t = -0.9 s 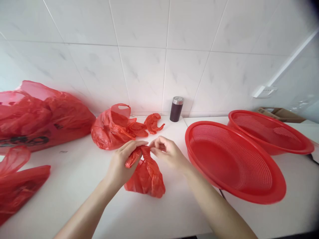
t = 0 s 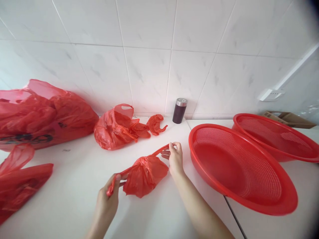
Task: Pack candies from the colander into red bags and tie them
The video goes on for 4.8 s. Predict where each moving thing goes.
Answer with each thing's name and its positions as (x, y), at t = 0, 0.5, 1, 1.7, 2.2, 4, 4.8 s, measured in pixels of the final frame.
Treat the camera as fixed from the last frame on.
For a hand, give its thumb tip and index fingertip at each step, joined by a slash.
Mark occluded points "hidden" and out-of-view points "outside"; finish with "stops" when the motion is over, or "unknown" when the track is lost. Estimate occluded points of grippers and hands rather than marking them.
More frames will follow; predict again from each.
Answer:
small red plastic bag: (145, 175) (147, 180) (149, 172) (149, 173) (154, 171) outside hidden
left hand: (119, 171)/(125, 173) (133, 163)/(135, 166) (130, 164)/(133, 164) (127, 165)/(125, 159) (145, 166)/(148, 164) (32, 190)/(13, 184) unknown
right hand: (170, 141)/(172, 144) (162, 155)/(160, 155) (172, 151)/(170, 150) (176, 148)/(174, 148) (178, 148)/(177, 149) (171, 149)/(172, 150) (170, 150)/(172, 151)

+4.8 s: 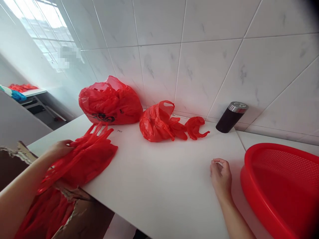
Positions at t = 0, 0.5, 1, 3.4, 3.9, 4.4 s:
stack of flat red plastic bags: (85, 161) (85, 161) (85, 161) (83, 161) (79, 155) (73, 145)
right hand: (212, 161)/(214, 162) (211, 161)/(212, 162) (198, 159)/(198, 160) (179, 168)/(179, 169) (182, 164)/(181, 164) (196, 140)/(194, 136)

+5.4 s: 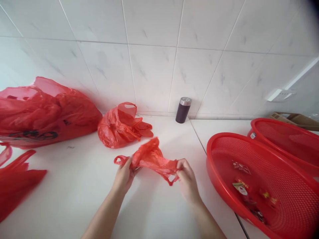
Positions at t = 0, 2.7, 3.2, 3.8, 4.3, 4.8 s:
small red plastic bag: (151, 158) hidden hidden (195, 200) (195, 205) (191, 204)
handful of wrapped candies: (242, 188) hidden (208, 165) (209, 135) (174, 194) (174, 194)
yellow and red wrapped candy: (269, 197) (269, 197) (269, 197) (269, 197) (269, 197) (246, 182)

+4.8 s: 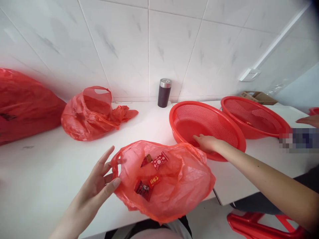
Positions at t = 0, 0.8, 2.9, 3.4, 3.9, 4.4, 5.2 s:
small red plastic bag: (163, 181) (162, 179) (111, 192) (110, 167) (117, 157) (125, 168) (127, 162)
left hand: (118, 170)/(113, 147) (118, 168)/(115, 150) outside/(45, 90) (111, 114)/(103, 137) (108, 143)/(121, 141) (116, 140)/(125, 133) (120, 146)/(118, 142)
right hand: (194, 149)/(193, 141) (208, 144)/(205, 143) (188, 122)/(188, 117) (106, 117)/(107, 106) (125, 117)/(116, 115) (129, 133)/(129, 141) (136, 137)/(139, 137)

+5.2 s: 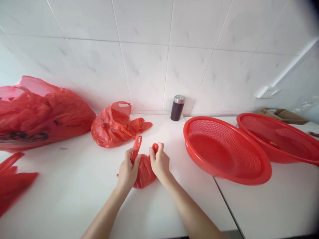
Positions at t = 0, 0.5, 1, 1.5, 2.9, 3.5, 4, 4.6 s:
small red plastic bag: (141, 125) (141, 125) (141, 125) (141, 125) (141, 125) (141, 122) (148, 147) (152, 158)
left hand: (138, 155)/(136, 151) (141, 152)/(141, 150) (140, 154)/(140, 152) (129, 152)/(132, 149) (19, 147)/(22, 140) (144, 125)/(143, 125) (127, 157)/(125, 163) (150, 169)/(150, 154)
right hand: (152, 148)/(154, 148) (154, 149)/(155, 151) (154, 150)/(154, 151) (164, 146)/(164, 148) (158, 149)/(160, 147) (157, 147)/(158, 146) (165, 142)/(167, 144) (160, 145)/(161, 146)

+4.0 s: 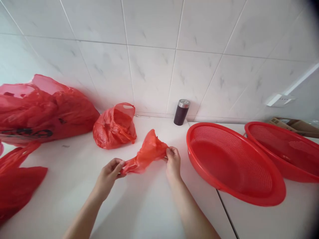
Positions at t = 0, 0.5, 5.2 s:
small red plastic bag: (148, 152) (152, 164) hidden
left hand: (126, 161)/(124, 166) (149, 176)/(150, 160) unknown
right hand: (167, 148)/(168, 150) (161, 150)/(162, 151) (214, 149)/(219, 148)

